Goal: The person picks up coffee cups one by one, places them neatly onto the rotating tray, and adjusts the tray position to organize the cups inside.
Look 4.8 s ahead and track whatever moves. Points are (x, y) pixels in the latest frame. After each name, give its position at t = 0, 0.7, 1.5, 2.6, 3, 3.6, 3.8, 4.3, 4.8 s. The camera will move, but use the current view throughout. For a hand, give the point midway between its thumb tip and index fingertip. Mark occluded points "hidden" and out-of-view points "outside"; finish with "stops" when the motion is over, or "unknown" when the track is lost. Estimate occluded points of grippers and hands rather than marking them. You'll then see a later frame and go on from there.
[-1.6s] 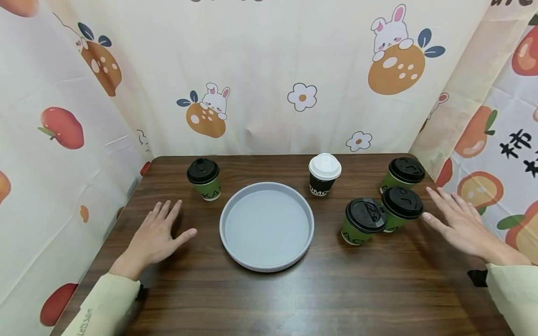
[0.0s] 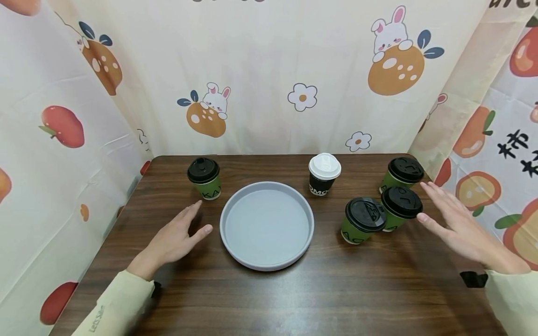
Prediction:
left hand: (203, 215) (212, 213) (218, 212) (223, 214) (225, 215) stops
right hand: (425, 201) (420, 207) (413, 217) (397, 232) (393, 232) (385, 234) (382, 234) (378, 233) (373, 231)

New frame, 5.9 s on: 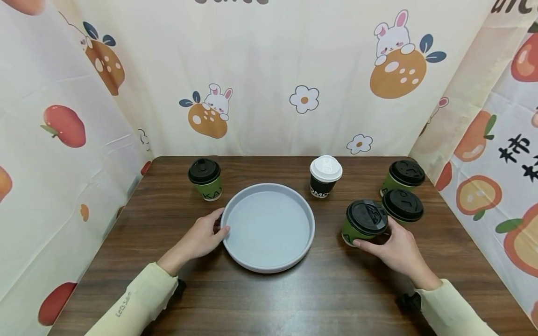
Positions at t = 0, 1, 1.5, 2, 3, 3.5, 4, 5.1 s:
green coffee cup with black lid: (363, 223) (363, 223) (361, 218) (357, 214) (348, 209) (341, 209) (334, 208) (321, 209)
right hand: (366, 230) (363, 229) (360, 224) (357, 220) (347, 218) (340, 218) (332, 216) (318, 217)

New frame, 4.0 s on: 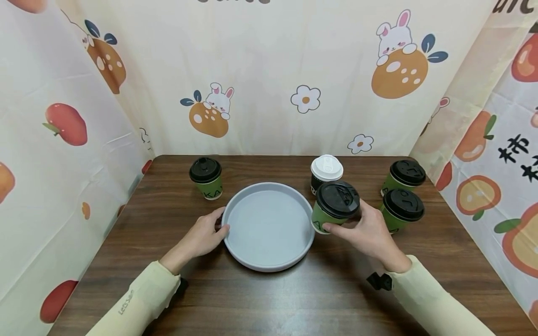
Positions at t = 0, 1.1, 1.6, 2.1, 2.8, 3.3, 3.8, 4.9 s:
green coffee cup with black lid: (335, 207) (321, 208) (316, 208) (311, 210) (305, 212) (299, 214) (295, 217) (286, 222)
right hand: (332, 215) (318, 216) (313, 217) (308, 219) (301, 220) (295, 221) (293, 224) (283, 231)

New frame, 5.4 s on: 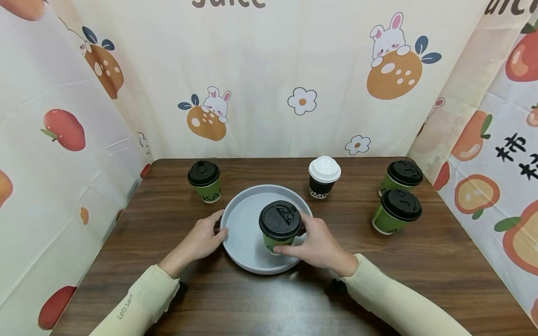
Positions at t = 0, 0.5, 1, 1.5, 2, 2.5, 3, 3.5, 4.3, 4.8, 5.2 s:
green coffee cup with black lid: (279, 228) (275, 231) (273, 234) (272, 237) (271, 239) stops
right hand: (277, 237) (273, 242) (270, 244) (269, 247) (269, 249) (269, 250) (270, 252) (270, 252) (273, 250) (288, 246) (295, 236)

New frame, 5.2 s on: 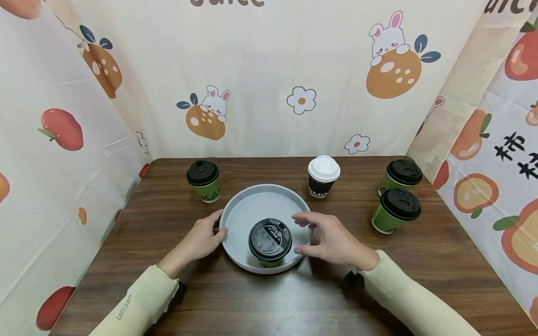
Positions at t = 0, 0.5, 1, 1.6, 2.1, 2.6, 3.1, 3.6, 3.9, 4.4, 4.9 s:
right hand: (294, 236) (301, 217) (304, 207) (303, 203) (303, 198) (301, 198) (298, 198) stops

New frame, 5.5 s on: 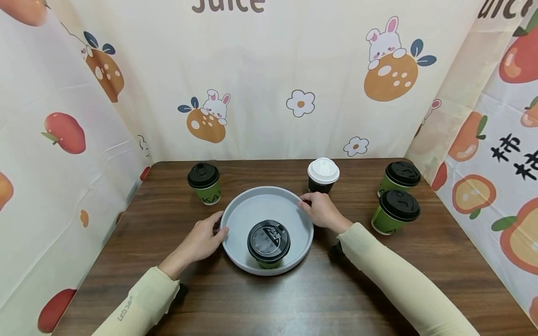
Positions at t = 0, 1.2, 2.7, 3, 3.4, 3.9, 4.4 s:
left hand: (226, 221) (221, 220) (218, 222) (217, 222) (214, 222) (212, 222) (210, 221)
right hand: (299, 203) (302, 208) (308, 215) (309, 217) (309, 218) (308, 220) (307, 225)

